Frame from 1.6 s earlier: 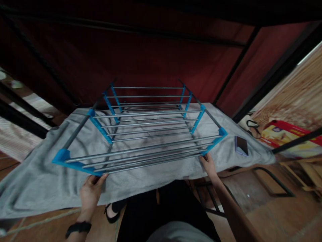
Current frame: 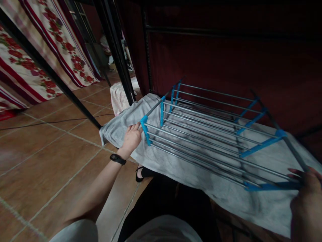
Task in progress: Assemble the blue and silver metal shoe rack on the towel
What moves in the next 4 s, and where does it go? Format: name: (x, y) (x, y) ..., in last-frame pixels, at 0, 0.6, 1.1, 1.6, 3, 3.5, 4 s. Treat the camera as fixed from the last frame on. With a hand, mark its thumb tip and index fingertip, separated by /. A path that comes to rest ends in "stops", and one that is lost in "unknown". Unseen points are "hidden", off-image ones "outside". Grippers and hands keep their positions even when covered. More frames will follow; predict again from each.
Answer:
blue and silver metal shoe rack: (206, 138) (209, 132) (209, 129) (208, 130) (207, 133) (207, 133) (205, 134)
left hand: (140, 132)/(144, 130) (147, 111)/(149, 116) (149, 112)/(149, 119) (148, 113)/(149, 118) (138, 119)/(149, 121) (139, 122)/(149, 122) (148, 138)/(150, 138)

